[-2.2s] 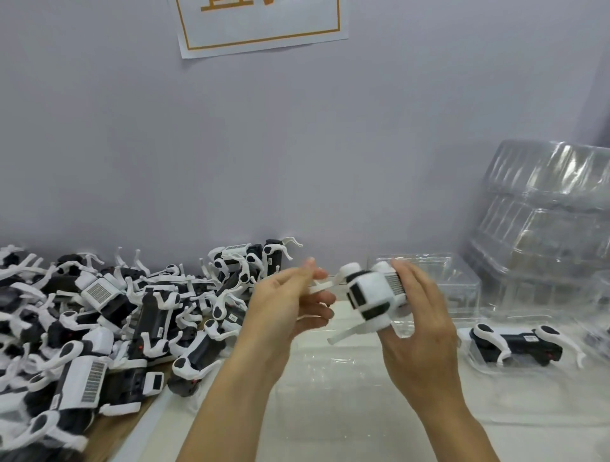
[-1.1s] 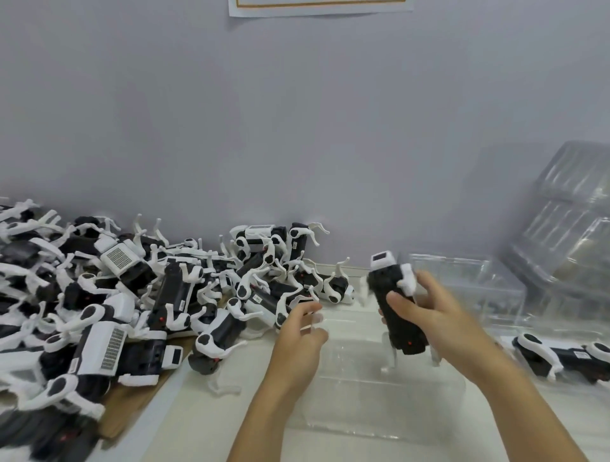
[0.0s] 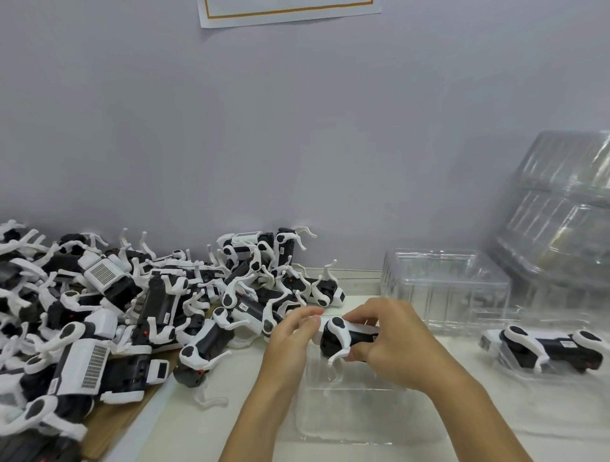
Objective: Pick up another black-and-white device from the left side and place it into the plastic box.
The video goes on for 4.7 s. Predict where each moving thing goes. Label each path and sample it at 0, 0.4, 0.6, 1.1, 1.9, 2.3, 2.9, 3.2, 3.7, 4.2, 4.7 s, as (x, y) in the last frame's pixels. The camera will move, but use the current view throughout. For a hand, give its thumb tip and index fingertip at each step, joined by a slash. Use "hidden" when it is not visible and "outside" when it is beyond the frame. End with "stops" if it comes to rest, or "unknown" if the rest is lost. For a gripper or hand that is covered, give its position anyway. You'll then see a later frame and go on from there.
black-and-white robot dog toy: (357, 337) (358, 342) (357, 344) (356, 341) (359, 346) (358, 348) stops
left hand: (318, 321)/(329, 312) (316, 322)/(321, 309) (316, 324)/(319, 310) (321, 326)/(325, 314) (320, 329)/(319, 315) (319, 340)/(318, 316) (342, 336)/(336, 332) (337, 338)/(330, 340) (337, 337)/(330, 341) (339, 334)/(332, 337) (340, 329)/(334, 329)
right hand: (338, 353)/(334, 326) (343, 352)/(338, 334) (342, 351)/(340, 341) (343, 348)/(342, 340) (345, 352)/(348, 344) (346, 361)/(334, 328) (348, 364)/(334, 340) (346, 353)/(336, 329) (379, 335)/(381, 329) (381, 341)/(381, 328) (388, 343)/(381, 326)

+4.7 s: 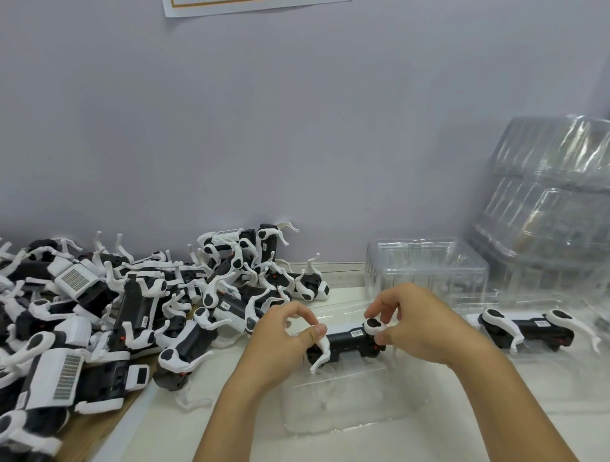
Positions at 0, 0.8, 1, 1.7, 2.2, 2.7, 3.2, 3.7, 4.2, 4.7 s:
black-and-white robot dog toy: (345, 343) (343, 342) (342, 342) (343, 342) (344, 340) (346, 339) (346, 340) (348, 338) (351, 340) (352, 325)
clear plastic tray: (353, 377) (352, 374) (352, 374) (352, 373) (352, 373) (354, 371) (354, 371) (354, 369) (355, 366) (352, 342)
left hand: (323, 323)/(317, 323) (312, 320)/(311, 305) (297, 305)/(311, 302) (297, 309)/(310, 304) (303, 312)/(311, 304) (320, 312)/(305, 298) (322, 316)/(305, 301) (333, 319)/(323, 288) (380, 392)/(362, 322) (377, 377)/(363, 303)
right hand: (371, 334)/(363, 317) (331, 324)/(330, 314) (301, 336)/(298, 321) (345, 323)/(339, 312) (345, 337)/(348, 319) (366, 304)/(367, 288) (367, 307)/(374, 284) (369, 310)/(373, 286) (368, 310)/(373, 284) (406, 267)/(399, 259)

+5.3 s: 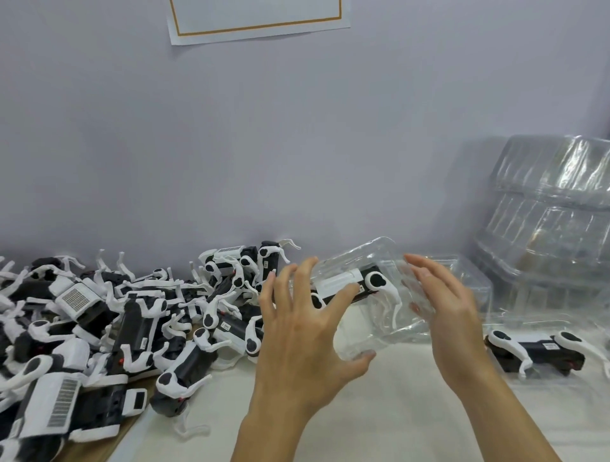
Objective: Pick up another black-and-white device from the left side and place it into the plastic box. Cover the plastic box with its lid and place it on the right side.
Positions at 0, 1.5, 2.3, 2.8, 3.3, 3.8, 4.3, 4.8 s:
black-and-white robot dog toy: (345, 288) (322, 276) (327, 281) (343, 356) (356, 364) (388, 355) (403, 357) (404, 356)
clear plastic tray: (357, 303) (318, 293) (321, 295) (343, 382) (363, 392) (394, 386) (411, 391) (413, 390)
left hand: (373, 358)/(354, 291) (272, 284)/(331, 281) (278, 282)/(326, 279) (365, 398)/(355, 336) (300, 317)/(284, 337) (312, 315)/(313, 332) (340, 321)/(344, 351) (345, 323)/(349, 361)
right hand: (421, 270)/(402, 254) (362, 291)/(355, 251) (352, 304)/(349, 258) (459, 235)/(440, 214) (422, 250)/(399, 228) (422, 255)/(398, 234) (416, 254)/(395, 241) (418, 260)/(395, 253)

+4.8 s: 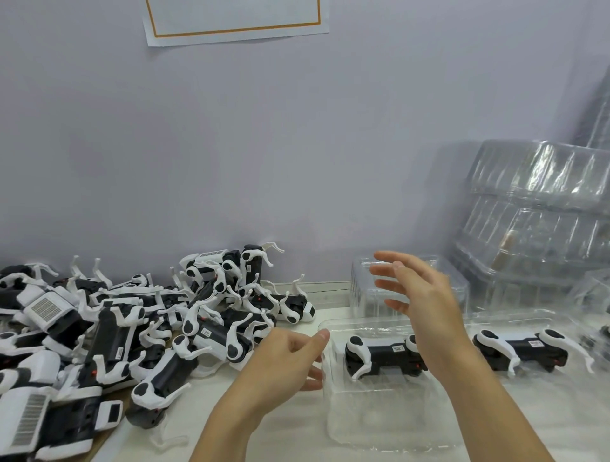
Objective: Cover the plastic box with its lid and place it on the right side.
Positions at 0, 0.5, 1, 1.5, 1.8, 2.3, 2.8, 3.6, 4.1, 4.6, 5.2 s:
black-and-white robot dog toy: (384, 357) (385, 357) (391, 358) (435, 356) (461, 354) (507, 353) (498, 354) stops
clear plastic tray: (393, 391) (391, 387) (397, 391) (444, 388) (479, 389) (514, 388) (503, 382) stops
black-and-white robot dog toy: (520, 351) (520, 351) (520, 351) (596, 342) outside outside outside stops
clear plastic tray: (532, 381) (532, 381) (532, 381) outside outside outside outside stops
clear plastic tray: (408, 277) (408, 277) (408, 277) (408, 277) (408, 277) (408, 277) (409, 277) (378, 279) (372, 278) (372, 278) (361, 273)
stack of clear plastic trays: (405, 297) (405, 297) (405, 297) (405, 297) (405, 297) (405, 297) (411, 301) (381, 297) (375, 294) (377, 295) (366, 287)
left hand: (326, 326)/(331, 364) (322, 330)/(330, 355) (335, 331)/(350, 361) (383, 324)/(395, 356) (403, 316)/(424, 347) (423, 310)/(441, 340) (410, 296)/(405, 281) (363, 279)/(360, 287) (354, 269)/(362, 269) (380, 269)/(387, 273) (364, 254)/(371, 251)
right hand: (397, 262)/(374, 255) (389, 282)/(372, 270) (398, 280)/(383, 267) (426, 276)/(412, 262) (451, 284)/(436, 266) (462, 291)/(447, 273) (457, 294)/(446, 277) (451, 292)/(438, 277) stops

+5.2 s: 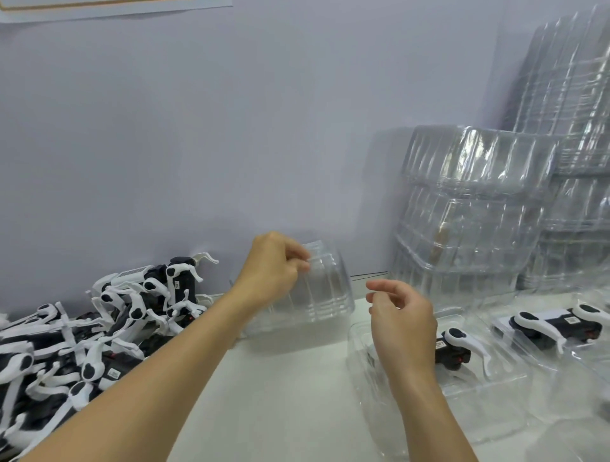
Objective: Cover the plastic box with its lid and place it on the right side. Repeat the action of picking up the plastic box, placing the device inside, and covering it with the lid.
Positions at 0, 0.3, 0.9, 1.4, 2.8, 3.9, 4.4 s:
clear plastic tray: (295, 281) (293, 276) (296, 250) (277, 265) (229, 399) (249, 452) (249, 452)
black-and-white robot dog toy: (116, 371) (116, 371) (116, 371) (116, 371) (116, 371) (123, 369) (174, 318)
left hand: (298, 259)/(305, 255) (291, 252)/(301, 250) (292, 231)/(297, 228) (256, 264)/(267, 244) (128, 396)/(149, 409) (136, 359)/(142, 334) (119, 317)/(134, 291)
right hand: (381, 299)/(365, 281) (380, 299)/(365, 282) (339, 284)/(340, 279) (354, 262)/(332, 267) (291, 383)/(283, 324) (277, 364)/(299, 325) (202, 370)/(226, 288)

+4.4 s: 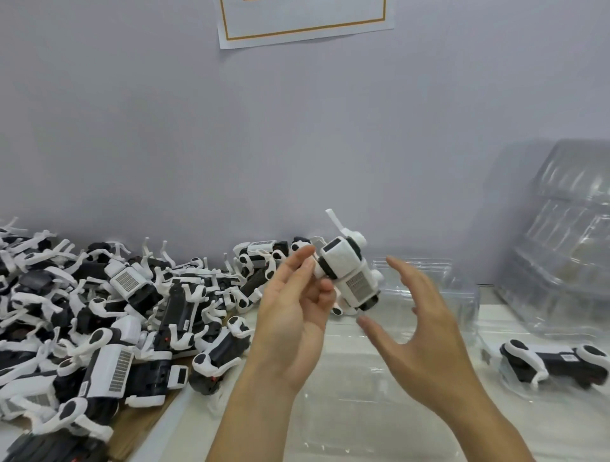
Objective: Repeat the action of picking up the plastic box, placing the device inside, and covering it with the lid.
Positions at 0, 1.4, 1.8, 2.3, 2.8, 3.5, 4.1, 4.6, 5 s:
clear plastic tray: (372, 400) (372, 400) (372, 400) (372, 400) (367, 381) (372, 388) (370, 383) stops
black-and-white robot dog toy: (348, 271) (379, 320) (368, 314) (379, 297) (362, 339) (368, 344) (365, 346) (360, 347) (359, 350)
left hand: (317, 261)/(320, 246) (336, 296)/(350, 273) (330, 316)/(335, 291) (317, 335)/(331, 312) (317, 339)/(335, 317) (318, 343)/(335, 319) (326, 324)/(335, 316) (327, 325)/(330, 314) (326, 325)/(327, 314)
right hand: (357, 318)/(381, 258) (401, 305)/(374, 313) (363, 325)/(353, 301) (373, 306)/(361, 284) (360, 349)/(339, 327) (380, 347)/(350, 334) (368, 352)/(338, 330) (362, 351)/(339, 319) (360, 356)/(342, 343)

